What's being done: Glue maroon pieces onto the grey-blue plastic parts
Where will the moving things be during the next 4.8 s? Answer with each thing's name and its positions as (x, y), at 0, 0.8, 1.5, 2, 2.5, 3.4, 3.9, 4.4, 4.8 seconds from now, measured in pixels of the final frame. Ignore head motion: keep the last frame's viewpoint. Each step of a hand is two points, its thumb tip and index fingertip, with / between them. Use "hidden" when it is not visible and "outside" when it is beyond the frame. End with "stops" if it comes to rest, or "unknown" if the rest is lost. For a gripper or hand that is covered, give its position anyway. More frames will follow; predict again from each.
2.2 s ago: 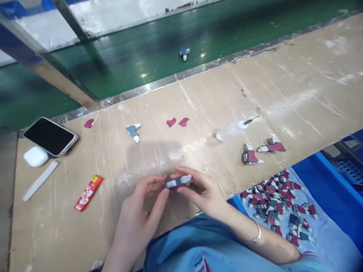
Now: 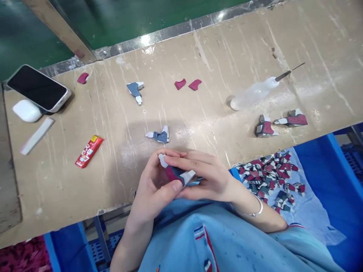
grey-blue plastic part with maroon piece: (176, 173) (190, 155) (207, 156) (232, 139) (260, 133) (273, 133) stops
grey-blue plastic part: (161, 136) (161, 136) (161, 131) (180, 138) (183, 147) (160, 155) (162, 153) stops
clear glue bottle with needle tip: (254, 94) (254, 94) (254, 94) (254, 94) (254, 94) (246, 90) (213, 145) (210, 153) (209, 160)
left hand: (188, 177)/(178, 157) (156, 150)/(143, 134) (167, 140)/(148, 123) (178, 148)/(184, 135) (187, 149)/(176, 130) (165, 160)/(149, 136) (171, 158)/(156, 135) (171, 159)/(158, 135) (168, 160)/(159, 135)
right hand: (169, 198)/(153, 159) (193, 167)/(173, 144) (222, 156)/(197, 154) (246, 139)/(226, 134) (249, 133)/(274, 107) (270, 62)/(225, 98) (194, 154)/(190, 138) (184, 163)/(185, 144) (186, 172)/(182, 153)

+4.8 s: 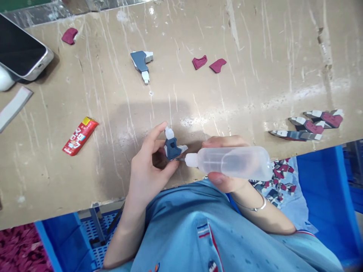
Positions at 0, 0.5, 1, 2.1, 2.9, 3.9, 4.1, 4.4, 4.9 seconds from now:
clear glue bottle with needle tip: (231, 162) (248, 165) (241, 160) (252, 134) (240, 151) (286, 75) stops
maroon piece: (217, 66) (217, 66) (217, 66) (217, 66) (217, 66) (210, 65) (213, 70) (173, 150) (170, 149)
right hand: (206, 177)/(199, 151) (215, 173)/(215, 145) (210, 167)/(210, 136) (246, 136)/(219, 121) (214, 162)/(214, 132) (215, 68)/(204, 78) (216, 77)/(204, 83) (188, 166)/(174, 159) (176, 161)/(169, 161)

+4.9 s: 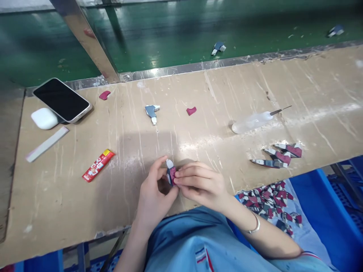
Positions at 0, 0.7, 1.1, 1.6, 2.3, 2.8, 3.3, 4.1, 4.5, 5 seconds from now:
grey-blue plastic part with maroon piece: (268, 163) (268, 163) (268, 163) (268, 163) (268, 163) (268, 163) (268, 163) (287, 186) (213, 186) (203, 187)
grey-blue plastic part: (171, 175) (162, 176) (163, 175) (173, 174) (177, 175) (175, 175) (226, 167) (243, 158) stops
maroon piece: (174, 175) (160, 183) (161, 181) (170, 181) (172, 182) (174, 183) (227, 171) (246, 159) stops
left hand: (173, 183)/(168, 157) (172, 188)/(156, 162) (165, 182)/(155, 159) (172, 183)/(173, 162) (174, 183)/(171, 179) (179, 182)/(170, 175) (189, 186)/(181, 165) (210, 197)/(214, 178) (206, 192)/(198, 189) (196, 191)/(193, 194)
right hand: (178, 185)/(173, 185) (173, 190)/(177, 177) (172, 186)/(182, 177) (170, 187)/(172, 155) (178, 182)/(190, 165) (182, 183)/(194, 164) (227, 165)/(222, 157) (276, 190)/(324, 163) (221, 195)/(205, 177) (200, 190)/(195, 184)

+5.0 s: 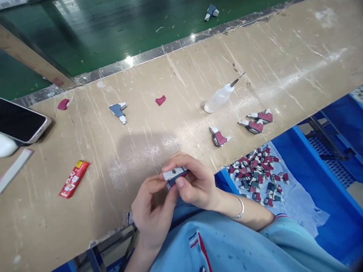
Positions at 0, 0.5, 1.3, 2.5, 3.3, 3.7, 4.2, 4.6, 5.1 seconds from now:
grey-blue plastic part with maroon piece: (176, 176) (176, 179) (176, 183) (242, 130) (252, 130) stops
grey-blue plastic part: (212, 12) (212, 12) (212, 12) (212, 12) outside (150, 134) (149, 180) (148, 169) (151, 168)
clear glue bottle with needle tip: (218, 99) (218, 99) (218, 99) (218, 99) (218, 99) (218, 99) (218, 99) (187, 155) (183, 161)
left hand: (173, 182)/(169, 185) (173, 185)/(170, 188) (174, 186)/(169, 191) (109, 101)/(103, 101) (148, 22)/(144, 26) (146, 149)/(140, 148) (153, 181)/(147, 162) (158, 172)/(145, 151) (159, 173)/(147, 152)
right hand: (169, 180)/(161, 176) (169, 186)/(159, 181) (174, 188)/(158, 185) (238, 131)/(238, 122) (244, 133)/(237, 130) (253, 82)/(208, 100) (221, 80)/(210, 99) (172, 169)/(168, 148) (165, 174)/(166, 155)

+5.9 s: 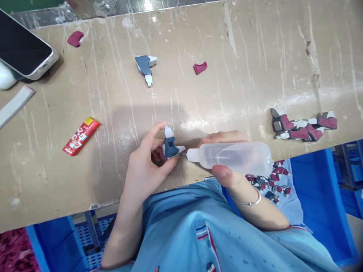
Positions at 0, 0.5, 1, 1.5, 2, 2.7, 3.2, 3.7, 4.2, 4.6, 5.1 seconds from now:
grey-blue plastic part: (170, 146) (170, 146) (170, 147) (171, 148) (172, 148) (171, 152) (171, 153) (167, 147) (165, 146) (158, 143) (158, 141)
clear glue bottle with needle tip: (233, 158) (226, 158) (240, 162) (238, 151) (236, 150) (277, 93) stops
maroon piece: (200, 68) (200, 68) (200, 68) (200, 68) (200, 68) (200, 68) (194, 79) (166, 148) (167, 145) (155, 147) (154, 144)
left hand: (174, 155)/(168, 125) (172, 156)/(168, 125) (172, 153)/(166, 125) (175, 154)/(167, 126) (176, 153)/(169, 127) (174, 153)/(167, 131) (174, 156)/(169, 131) (170, 158)/(166, 128) (169, 156)/(165, 128) (167, 152)/(149, 125) (157, 146)/(148, 124)
right hand: (209, 171)/(198, 145) (204, 174)/(191, 147) (210, 170)/(205, 143) (215, 165)/(205, 135) (207, 161)/(202, 136) (218, 106)/(192, 91) (195, 88)/(188, 92) (178, 164)/(162, 160) (178, 156)/(163, 157) (170, 157)/(165, 154) (172, 152)/(180, 142)

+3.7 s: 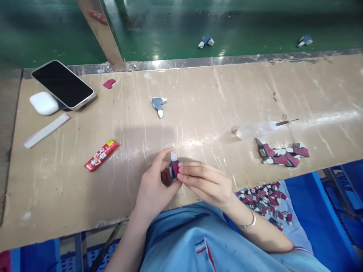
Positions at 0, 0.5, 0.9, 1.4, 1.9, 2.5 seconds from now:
grey-blue plastic part: (174, 167) (173, 166) (169, 164) (170, 163) (183, 164) (185, 169)
maroon piece: (176, 168) (176, 166) (168, 168) (168, 165) (180, 171) hidden
left hand: (176, 177)/(173, 151) (175, 175)/(172, 150) (176, 171)/(161, 148) (169, 166)/(162, 148) (179, 175)/(186, 152) (182, 178)/(166, 174)
right hand: (184, 182)/(172, 178) (184, 175)/(172, 176) (178, 176)/(176, 173) (180, 172)/(187, 164) (180, 176)/(188, 147) (189, 174)/(196, 158)

